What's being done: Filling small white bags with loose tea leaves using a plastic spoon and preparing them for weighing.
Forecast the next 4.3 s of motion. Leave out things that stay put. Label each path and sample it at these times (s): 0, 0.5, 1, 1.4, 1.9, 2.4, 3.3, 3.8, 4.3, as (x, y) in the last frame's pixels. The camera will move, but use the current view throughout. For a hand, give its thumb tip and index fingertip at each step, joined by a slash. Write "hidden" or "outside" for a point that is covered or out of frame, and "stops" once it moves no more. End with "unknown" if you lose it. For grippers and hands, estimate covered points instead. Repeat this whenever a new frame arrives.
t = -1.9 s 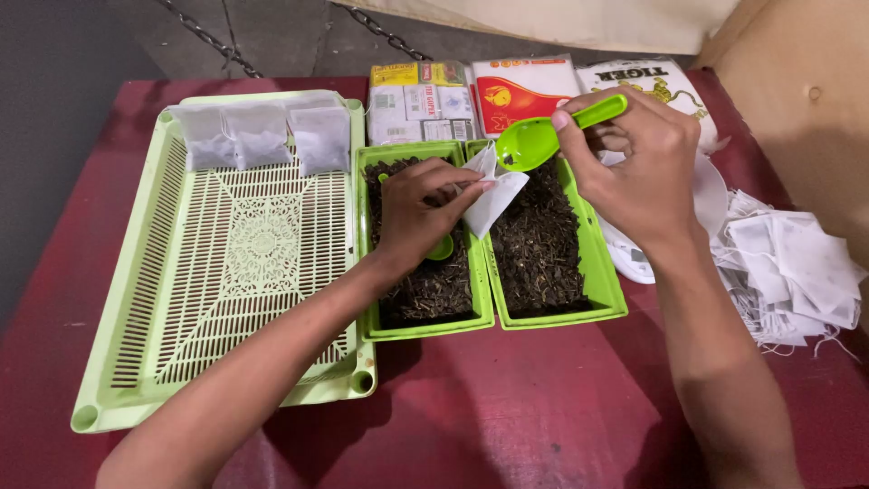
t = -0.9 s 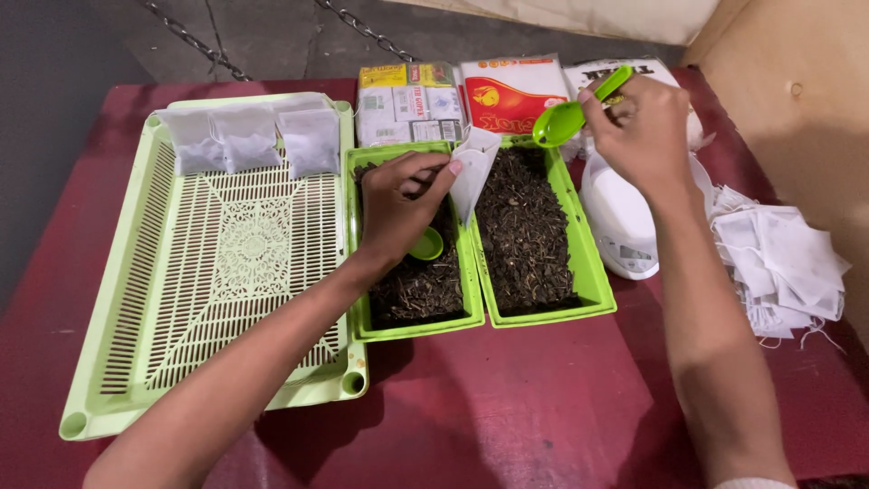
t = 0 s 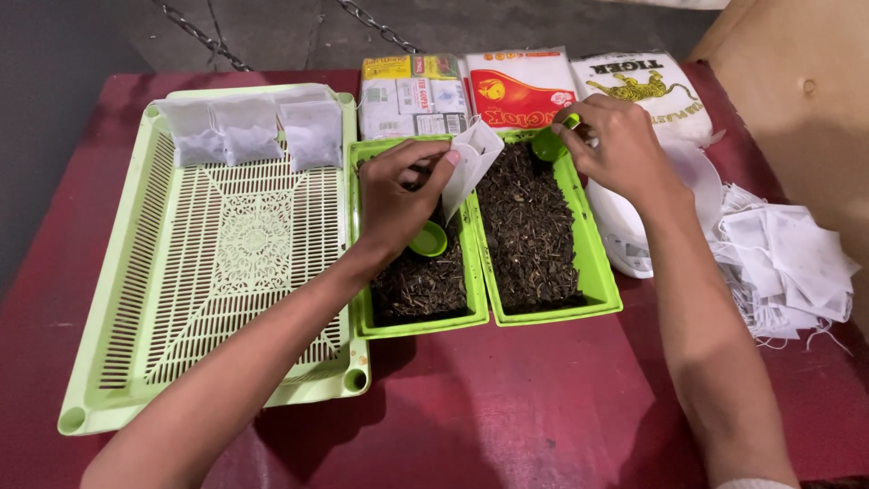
green plastic spoon: (554, 137) (556, 148) (562, 150) (567, 150) (578, 133) (587, 105) (547, 118) (613, 141) (584, 216)
small white tea bag: (470, 164) (470, 163) (469, 166) (470, 166) (478, 164) (483, 177) (481, 181) (477, 175) (486, 151)
left hand: (455, 157)/(455, 147) (452, 151)/(454, 143) (452, 151)/(451, 141) (454, 153)/(455, 146) (465, 161)/(463, 149) (477, 172)/(469, 162) (473, 168)/(468, 157) (467, 160)/(462, 155) (470, 140)/(469, 130)
right hand: (558, 129)/(558, 118) (567, 143)/(566, 136) (578, 141)/(578, 143) (572, 145)/(568, 147) (582, 123)/(584, 131) (593, 84)/(594, 92) (560, 100)/(561, 100) (621, 117)/(620, 102) (577, 191)/(586, 168)

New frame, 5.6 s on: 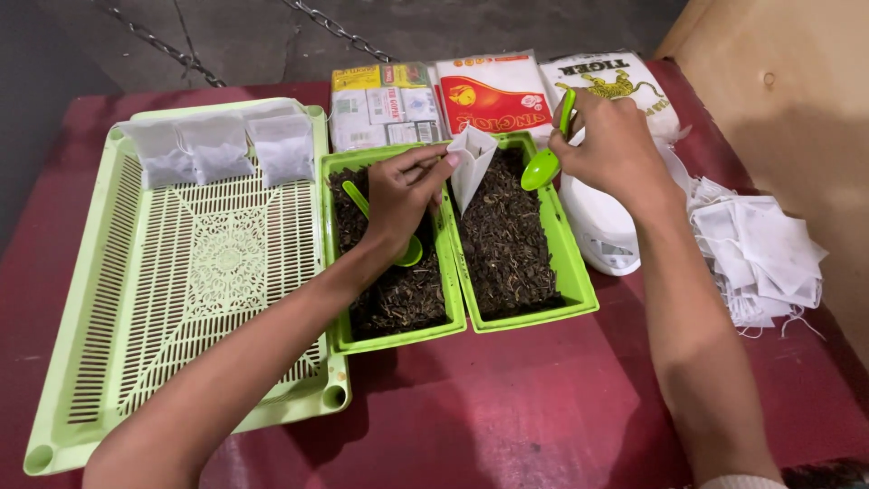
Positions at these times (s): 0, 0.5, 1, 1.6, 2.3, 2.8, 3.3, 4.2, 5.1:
green plastic spoon: (550, 152) (543, 154) (543, 155) (559, 133) (567, 102) (522, 123) (554, 107) (530, 144) (541, 144)
small white tea bag: (470, 163) (463, 168) (466, 170) (471, 174) (476, 181) (476, 185) (463, 169) stops
left hand: (454, 163)/(450, 147) (441, 166)/(442, 152) (446, 163)/(446, 148) (455, 166)/(451, 154) (462, 173)/(459, 162) (463, 172)/(460, 162) (444, 161)/(443, 150) stops
right hand: (561, 138)/(562, 133) (548, 148)/(542, 145) (545, 145)/(541, 142) (565, 117)/(563, 117) (578, 78)/(587, 74) (530, 109)/(532, 103) (562, 85)/(564, 90) (538, 150)/(532, 139) (567, 137)/(561, 131)

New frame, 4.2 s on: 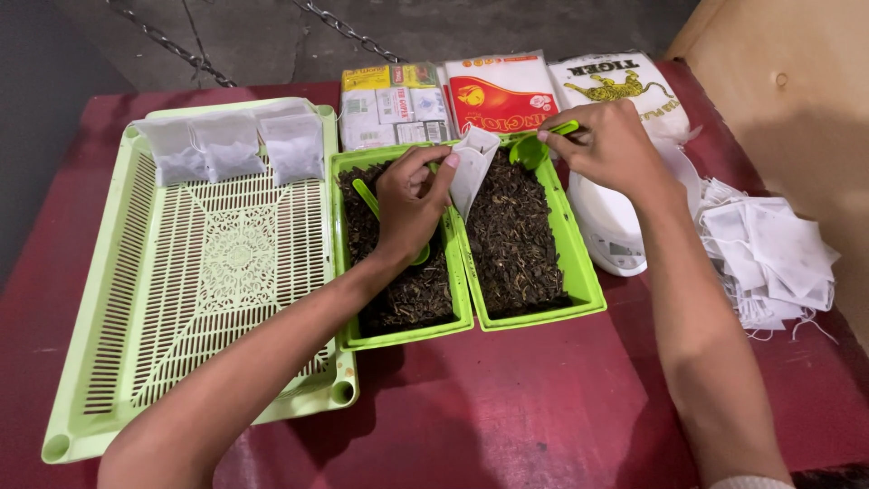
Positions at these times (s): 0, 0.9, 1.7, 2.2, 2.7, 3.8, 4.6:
green plastic spoon: (539, 144) (550, 144) (557, 140) (562, 136) (572, 108) (513, 159) (562, 104)
left hand: (451, 159)/(454, 151) (453, 159)/(456, 153) (452, 160)/(455, 151) (460, 162)/(460, 152) (466, 169)/(463, 156) (470, 170)/(468, 155) (457, 161)/(456, 153)
right hand: (547, 149)/(541, 138) (575, 137)/(570, 131) (569, 140)/(562, 136) (574, 131)/(567, 128) (576, 90)/(573, 92) (496, 159)/(496, 158) (581, 81)/(591, 117)

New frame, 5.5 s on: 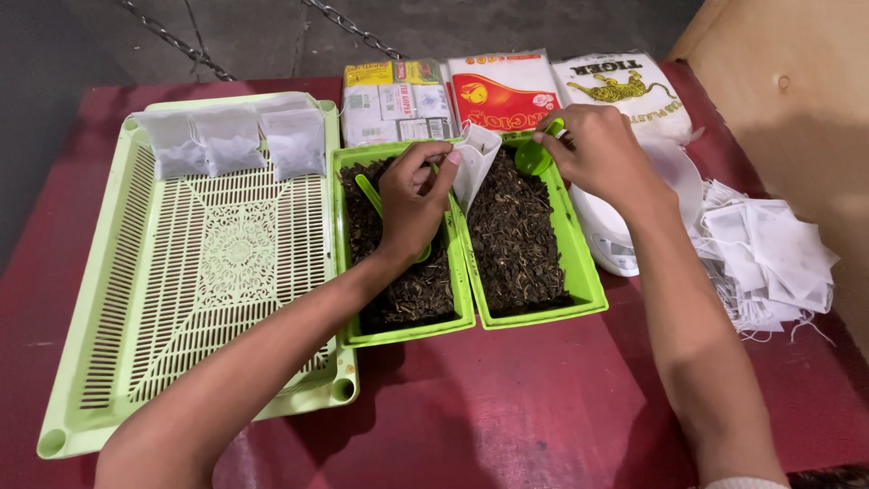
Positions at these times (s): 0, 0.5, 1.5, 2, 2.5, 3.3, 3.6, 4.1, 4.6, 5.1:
green plastic spoon: (539, 148) (552, 148) (572, 130) (568, 116) (520, 141) (569, 175) (544, 219) (541, 170) (548, 138) (541, 186)
small white tea bag: (474, 162) (476, 165) (485, 172) (489, 180) (485, 179) (483, 170) (483, 171) (481, 170) (478, 169) (459, 152)
left hand: (452, 153)/(454, 148) (459, 160)/(456, 153) (471, 166)/(468, 155) (477, 173)/(474, 162) (477, 169)/(474, 159) (467, 160)/(462, 147) (466, 160)/(461, 147) (465, 160)/(461, 147) (461, 157)/(459, 147) (435, 146)/(437, 138)
right hand: (545, 142)/(541, 131) (566, 137)/(563, 154) (581, 101)/(574, 115) (585, 78)/(573, 104) (521, 135)/(523, 135) (570, 166)/(589, 174) (535, 197)/(549, 206) (551, 155)/(554, 166) (541, 135)/(538, 134) (537, 181)/(534, 171)

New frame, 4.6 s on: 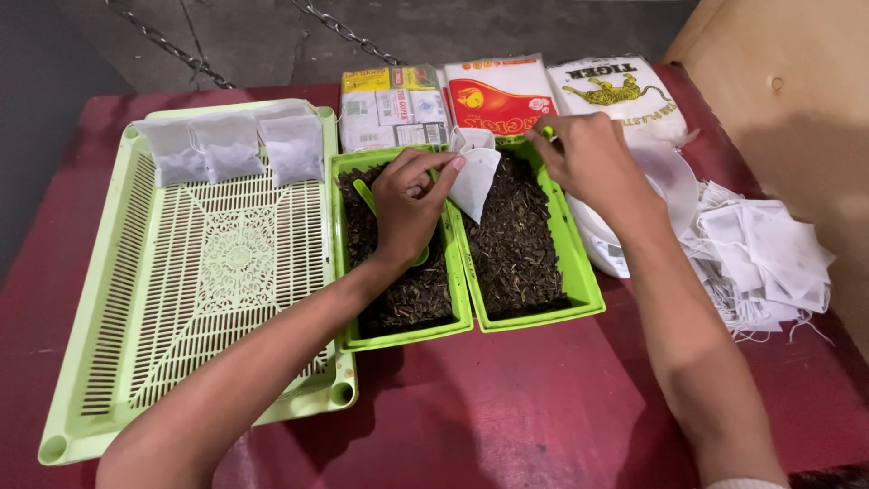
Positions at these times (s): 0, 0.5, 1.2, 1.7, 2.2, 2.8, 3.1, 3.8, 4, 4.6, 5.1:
green plastic spoon: (543, 141) (536, 188) (517, 158) (528, 158) (524, 173) (533, 168) (547, 161) (565, 143) (576, 135) (579, 131) (569, 142)
small white tea bag: (474, 173) (455, 155) (458, 157) (459, 158) (460, 159) (462, 161) (463, 161) (482, 169) (487, 172) (485, 176) (490, 185)
left hand: (458, 160)/(455, 151) (431, 150)/(434, 142) (437, 151)/(438, 144) (438, 152)/(440, 146) (438, 153)/(440, 147) (441, 153)/(443, 148) (442, 152)/(444, 149) (468, 171)/(464, 159) (473, 171)/(469, 159) (474, 174)/(471, 162) (482, 188)/(485, 175)
right hand: (536, 138)/(534, 137) (533, 183)/(530, 174) (525, 147)/(522, 145) (540, 149)/(534, 152) (531, 160)/(526, 169) (541, 150)/(534, 159) (555, 140)/(550, 151) (572, 120)/(566, 128) (581, 110)/(577, 120) (588, 93)/(585, 113) (580, 103)/(578, 130)

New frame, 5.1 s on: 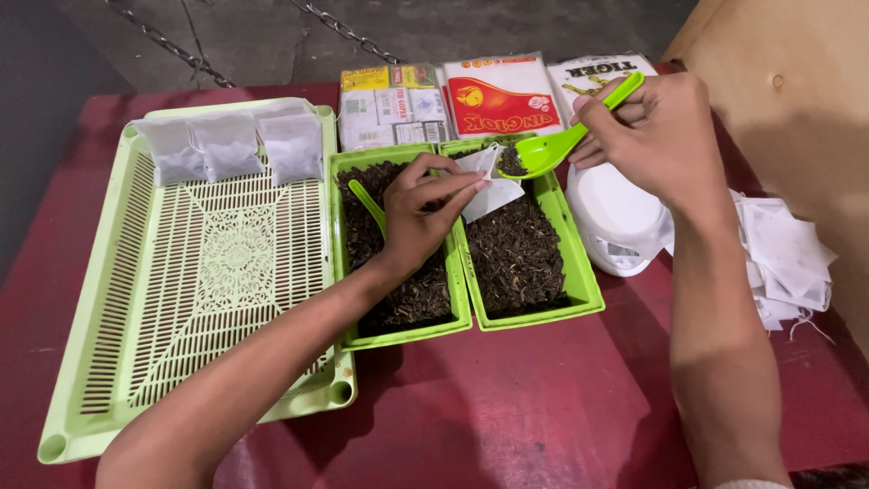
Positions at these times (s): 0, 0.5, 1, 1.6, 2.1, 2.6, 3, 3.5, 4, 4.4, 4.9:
green plastic spoon: (566, 140) (538, 140) (508, 149) (529, 119) (513, 154) (511, 149) (524, 156) (505, 210) (544, 121) (560, 134) (559, 162)
small white tea bag: (487, 183) (484, 182) (475, 178) (455, 155) (448, 149) (443, 145) (445, 146) (449, 149) (453, 150) (476, 167) (480, 171)
left hand: (480, 187)/(483, 174) (479, 185)/(479, 171) (468, 171)/(465, 157) (432, 148)/(434, 142) (428, 149)/(427, 133) (418, 144)/(424, 138) (426, 148)/(427, 143) (421, 150)/(429, 144) (428, 151)/(433, 145) (459, 167)/(460, 153) (462, 170)/(464, 150)
right hand: (577, 101)/(575, 128) (544, 115)/(548, 133) (506, 158)/(506, 141) (534, 115)/(530, 114) (510, 156)/(509, 152) (495, 155)/(491, 149) (538, 177)/(516, 157) (521, 217)/(501, 216) (569, 121)/(561, 100) (576, 118)/(579, 115) (568, 137)/(584, 147)

